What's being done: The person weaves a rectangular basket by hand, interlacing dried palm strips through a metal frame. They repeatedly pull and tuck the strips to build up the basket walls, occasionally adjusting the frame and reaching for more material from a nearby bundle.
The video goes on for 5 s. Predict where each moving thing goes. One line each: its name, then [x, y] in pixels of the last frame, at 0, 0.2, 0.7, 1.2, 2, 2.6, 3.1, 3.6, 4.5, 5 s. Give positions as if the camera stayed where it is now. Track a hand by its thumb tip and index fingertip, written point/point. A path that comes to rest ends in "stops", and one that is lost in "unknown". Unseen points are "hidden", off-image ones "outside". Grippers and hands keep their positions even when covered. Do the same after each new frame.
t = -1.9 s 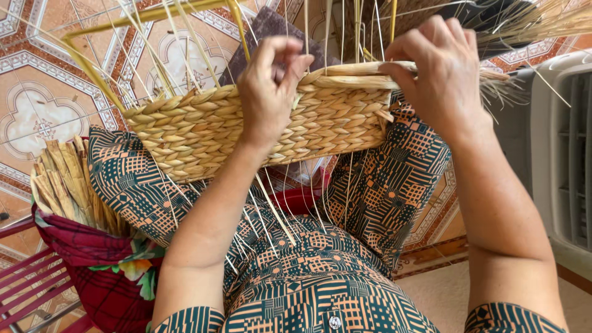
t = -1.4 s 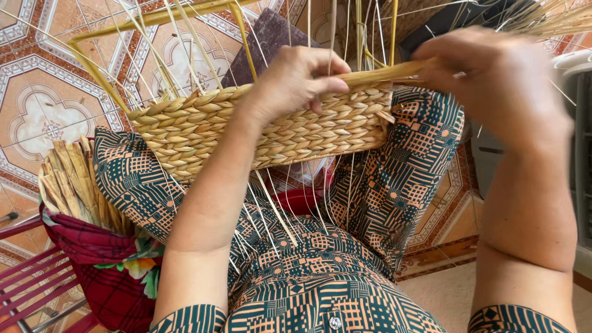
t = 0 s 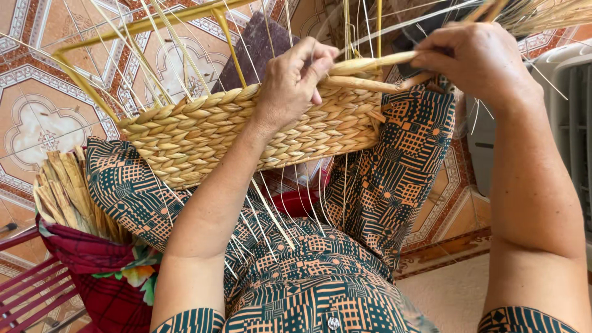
woven basket on metal frame: [248, 116] [250, 117] [246, 115] [248, 113] [247, 115] [243, 116] [243, 115] [246, 113] [234, 118] [234, 120]
long dried palm strip: [384, 61] [383, 68] [408, 50] [387, 81] [387, 81] [387, 81] [412, 77] [368, 30] [379, 65] [384, 68]
short dried palm strip: [375, 86] [375, 86] [375, 86] [386, 60] [352, 32] [372, 71] [413, 88] [462, 108] [462, 108] [366, 96]
left hand: [332, 61]/[331, 64] [316, 56]/[317, 53] [334, 57]/[331, 55] [353, 78]/[351, 74] [334, 62]/[334, 62] [329, 51]/[334, 48] [354, 87]/[356, 66] [339, 71]/[340, 57] [348, 66]/[355, 53] [334, 65]/[334, 38]
right hand: [415, 65]/[420, 50] [430, 64]/[432, 52] [448, 64]/[463, 27] [414, 49]/[417, 35] [375, 40]/[370, 44] [397, 69]/[405, 61] [445, 81]/[442, 60] [356, 34]/[353, 26] [399, 68]/[406, 54] [392, 105]/[399, 89]

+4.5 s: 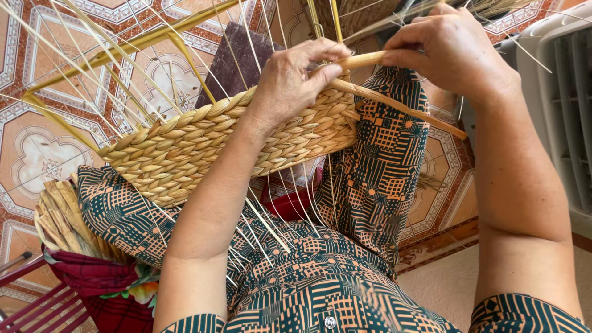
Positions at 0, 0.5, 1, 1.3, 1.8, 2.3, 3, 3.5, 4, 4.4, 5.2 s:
long dried palm strip: [368, 59] [373, 61] [373, 61] [373, 61] [373, 61] [360, 64] [368, 4] [331, 9] [275, 88] [309, 167] [284, 158]
short dried palm strip: [398, 106] [358, 91] [333, 9] [352, 22] [375, 38] [304, 17] [298, 33] [311, 21] [305, 30] [286, 22] [310, 60]
left hand: [337, 63]/[342, 50] [323, 64]/[320, 37] [348, 59]/[335, 62] [341, 49]/[344, 49] [322, 31]/[326, 26] [343, 39]/[347, 32] [326, 39]/[324, 31] [336, 18]/[320, 13] [290, 97]/[299, 95] [298, 140]/[312, 131] [307, 72]/[298, 43]
right hand: [388, 60]/[394, 45] [385, 97]/[391, 80] [353, 34]/[343, 28] [353, 16]/[340, 3] [406, 11]/[403, 3] [370, 65]/[368, 45] [347, 39]/[350, 24] [347, 59]/[343, 26] [356, 54]/[351, 24] [335, 43]/[338, 32] [334, 48]/[335, 41]

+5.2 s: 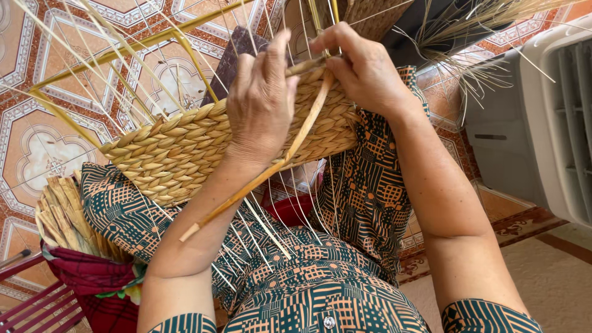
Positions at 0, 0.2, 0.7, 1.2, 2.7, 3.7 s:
long dried palm strip: [278, 165] [278, 165] [303, 64] hidden [193, 73] hidden
short dried palm strip: [303, 67] [306, 74] hidden hidden [294, 99] hidden
left hand: [300, 78]/[291, 51] [292, 88]/[283, 72] [295, 68]/[295, 68] [309, 60]/[305, 71] [276, 101]/[269, 89] [321, 52]/[320, 53]
right hand: [327, 56]/[328, 49] [329, 38]/[335, 35] [316, 68]/[316, 54] [321, 60]/[319, 56] [318, 46]/[321, 39] [316, 51]/[319, 46]

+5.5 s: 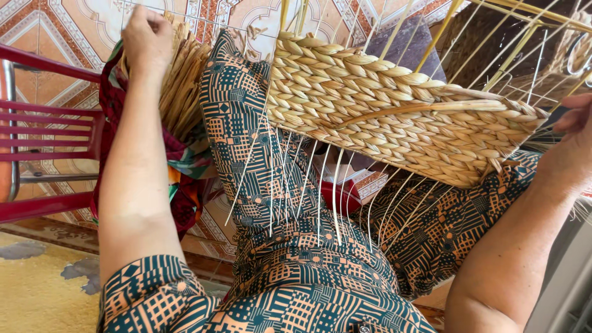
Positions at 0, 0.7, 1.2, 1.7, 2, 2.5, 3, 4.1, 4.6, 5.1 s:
woven basket on metal frame: [388, 106] [357, 100] [351, 96] [350, 95] [349, 96] [345, 97] [349, 99] stops
long dried palm strip: [426, 108] [426, 108] [426, 108] [426, 108] [426, 108] [453, 97] [482, 86] [445, 76] [370, 42] [413, 21]
long tapered palm strip: hidden outside outside [282, 52] [280, 56] [273, 65] [275, 64] [260, 96] [260, 96] outside
left hand: [168, 9]/[165, 11] outside unknown
right hand: outside/[570, 107] [552, 81]/[539, 86] [475, 87]/[488, 76] [455, 106]/[469, 106] [452, 116]/[467, 113] [463, 85]/[474, 88] [458, 92]/[466, 86] [445, 78]/[454, 71] [462, 72]/[470, 65] [427, 75]/[437, 72]

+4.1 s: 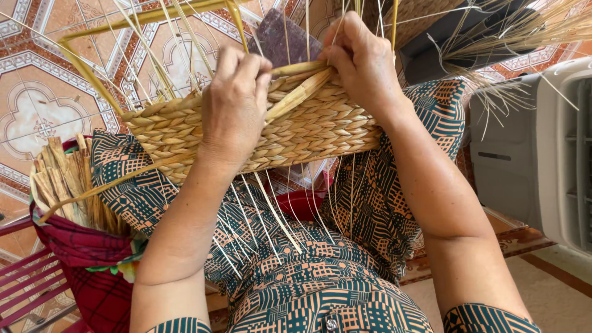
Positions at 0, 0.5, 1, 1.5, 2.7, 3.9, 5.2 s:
long dried palm strip: [294, 68] [217, 76] [217, 51] [216, 12] hidden [266, 82] [245, 111]
long tapered palm strip: [176, 159] [176, 159] [190, 35] [321, 20] [156, 134] [265, 105] [160, 57]
left hand: [280, 76]/[271, 69] [299, 68]/[302, 58] [303, 65]/[293, 66] [301, 12]/[305, 36] [275, 97]/[287, 71] [252, 92]/[243, 79] [222, 45]/[231, 27]
right hand: [328, 50]/[331, 41] [338, 38]/[338, 30] [311, 57]/[318, 50] [326, 50]/[327, 38] [320, 42]/[318, 41] [293, 60]/[302, 45] [280, 58]/[278, 59]

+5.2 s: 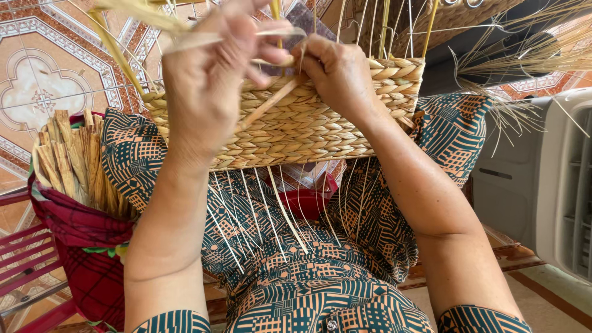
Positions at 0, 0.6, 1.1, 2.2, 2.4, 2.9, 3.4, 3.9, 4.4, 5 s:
woven basket on metal frame: [282, 106] [286, 104] [285, 105] [295, 102] [294, 104] [298, 105] [299, 101] [300, 104] [305, 103] [306, 102]
long dried palm strip: [268, 104] [302, 80] [284, 23] hidden hidden [306, 28] hidden hidden hidden hidden
long tapered palm strip: [190, 39] [158, 103] [158, 103] [161, 129] [151, 105] [145, 84] [139, 60] [183, 112] [172, 115] [172, 115]
left hand: [256, 34]/[265, 17] [283, 118]/[280, 72] [284, 62]/[274, 52] [249, 88]/[259, 66] [258, 92]/[261, 79] [292, 24]/[294, 31] [258, 65]/[227, 37] [276, 88]/[275, 63] [278, 47]/[278, 42] [258, 66]/[247, 64]
right hand: [301, 54]/[298, 55] [314, 42]/[316, 35] [296, 54]/[300, 42] [326, 50]/[316, 40] [295, 80]/[290, 56] [310, 49]/[307, 45] [297, 56]/[291, 53] [305, 38]/[306, 28] [292, 53]/[294, 45] [284, 60]/[280, 51]

